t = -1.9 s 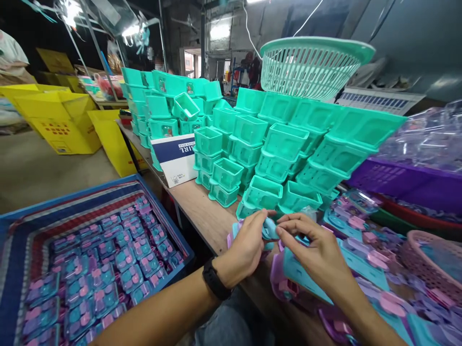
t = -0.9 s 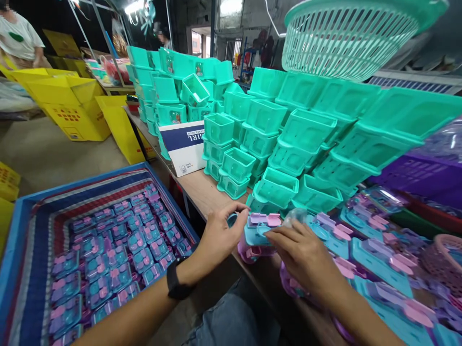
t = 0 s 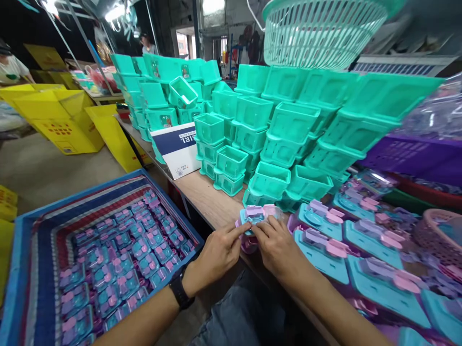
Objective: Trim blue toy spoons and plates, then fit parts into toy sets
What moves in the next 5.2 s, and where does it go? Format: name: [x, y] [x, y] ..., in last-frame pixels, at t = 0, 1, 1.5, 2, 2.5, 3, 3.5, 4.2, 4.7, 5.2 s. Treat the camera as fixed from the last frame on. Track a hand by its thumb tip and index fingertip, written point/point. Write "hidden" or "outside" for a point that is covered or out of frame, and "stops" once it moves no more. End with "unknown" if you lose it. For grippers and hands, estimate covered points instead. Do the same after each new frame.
small white bottle wrapped in clear plastic: hidden [343, 260] [335, 247] [330, 252] [414, 298] outside hidden outside outside [423, 280]
blue toy plate: hidden hidden hidden hidden hidden hidden hidden [425, 286] [435, 299] [380, 279]
blue toy plate: hidden hidden hidden hidden hidden hidden hidden hidden [368, 305] [366, 295]
blue toy plate: hidden hidden hidden hidden hidden hidden hidden hidden [358, 320] [357, 310]
left hand: [240, 236]/[256, 226] [291, 264]/[312, 255] [276, 265]/[315, 252] [277, 264]/[309, 258] [385, 297]/[420, 312] outside outside [422, 260]/[434, 262] [370, 282]/[380, 299] [387, 324]/[392, 292]
right hand: [261, 234]/[248, 229] [327, 272]/[306, 258] [320, 266]/[308, 261] [310, 266]/[305, 265] outside outside outside [457, 306]/[432, 284] [459, 325]/[433, 310] [403, 300]/[377, 300]

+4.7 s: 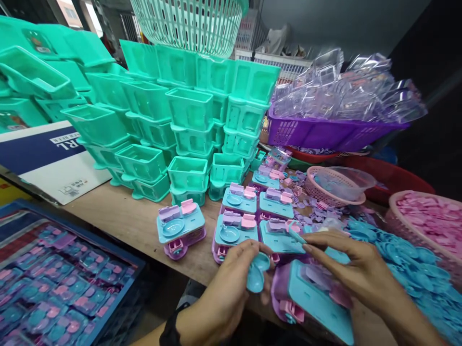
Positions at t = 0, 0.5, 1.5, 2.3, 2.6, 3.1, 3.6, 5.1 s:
small white bottle wrapped in clear plastic: [331, 229] [296, 222] [312, 241] [290, 186] [282, 187] [281, 186] [285, 184] outside
blue toy plate: [296, 235] [274, 234] hidden [277, 238] stops
blue toy plate: [261, 261] [260, 254] [258, 240] [272, 202] [272, 201] [272, 201] [269, 203] [274, 203]
blue toy plate: [255, 279] [255, 270] [255, 255] [249, 240] [247, 238] [249, 240] [251, 259] [312, 324]
left hand: [261, 242]/[270, 252] [274, 270]/[280, 241] [253, 227]/[263, 224] [250, 228]/[255, 229] [249, 225]/[254, 228] [248, 229]/[255, 230] [261, 248]/[271, 253] [299, 295]/[307, 306]
right hand: [305, 249]/[296, 244] [288, 243]/[276, 250] [280, 266]/[265, 253] [276, 206]/[272, 208] [275, 208]/[279, 215] [277, 207]/[283, 215] [274, 206]/[272, 212] outside/[312, 328]

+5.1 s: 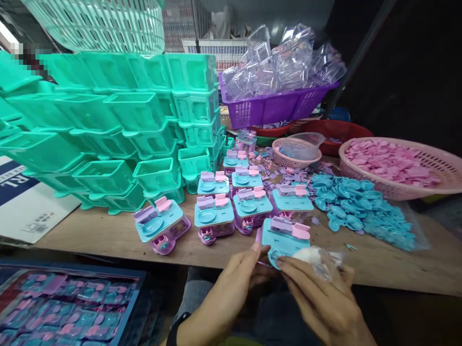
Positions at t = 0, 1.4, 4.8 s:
blue toy plate: [278, 258] [278, 242] hidden
blue toy plate: hidden [337, 225] [293, 204]
left hand: [262, 240]/[276, 248] [249, 255]/[279, 245] [281, 208]/[291, 215]
right hand: [294, 274]/[278, 260] [333, 224]/[334, 226] [324, 183]/[312, 177]

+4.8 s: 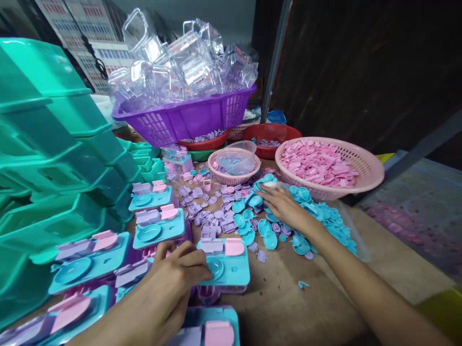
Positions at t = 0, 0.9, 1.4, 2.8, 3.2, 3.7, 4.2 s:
round lilac toy lid: hidden [276, 245] [235, 267] [236, 268] stops
round lilac toy lid: hidden hidden hidden hidden [288, 242] outside outside
blue and purple toy kitchen set: [206, 330] [206, 330] [206, 330] [206, 330] [206, 330] [207, 343] [202, 340]
left hand: [194, 284]/[212, 289] [181, 282]/[217, 281] [194, 308]/[232, 289] [198, 308]/[236, 288] [182, 313]/[228, 289] outside outside
right hand: [266, 200]/[253, 194] [276, 252]/[272, 237] [238, 274]/[238, 265] [283, 229]/[277, 228] [289, 239]/[286, 235] outside outside

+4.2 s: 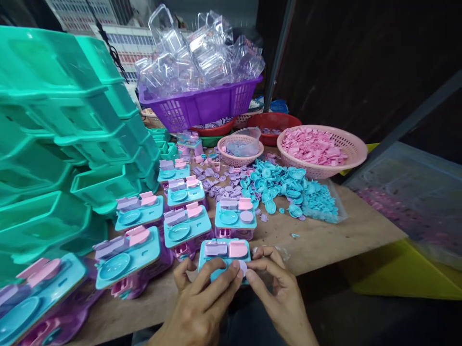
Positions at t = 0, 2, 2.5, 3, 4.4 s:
right hand: [249, 271]/[245, 272] [266, 183]/[263, 184] [267, 181]/[266, 176] [261, 185]/[263, 181] unknown

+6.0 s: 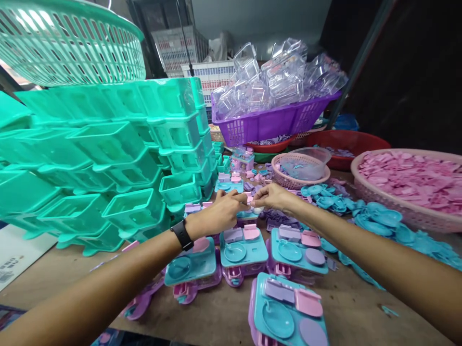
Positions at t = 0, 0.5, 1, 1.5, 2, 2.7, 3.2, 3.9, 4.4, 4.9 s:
left hand: [230, 215]/[247, 218] [227, 214]/[247, 218] [237, 206]/[247, 213] [230, 213]/[243, 219] [235, 216]/[253, 221] [264, 224]/[279, 233] [314, 215]/[325, 221] [322, 199]/[322, 201] [319, 203]/[328, 208] [337, 221]/[338, 228]
right hand: [245, 207]/[253, 206] [276, 191]/[285, 198] [275, 207]/[268, 207] [278, 201]/[275, 200] [294, 198]/[291, 198] [339, 220]/[327, 219] [374, 225]/[362, 222] [351, 215]/[349, 218] [377, 214]/[372, 209] [383, 249]/[373, 237]

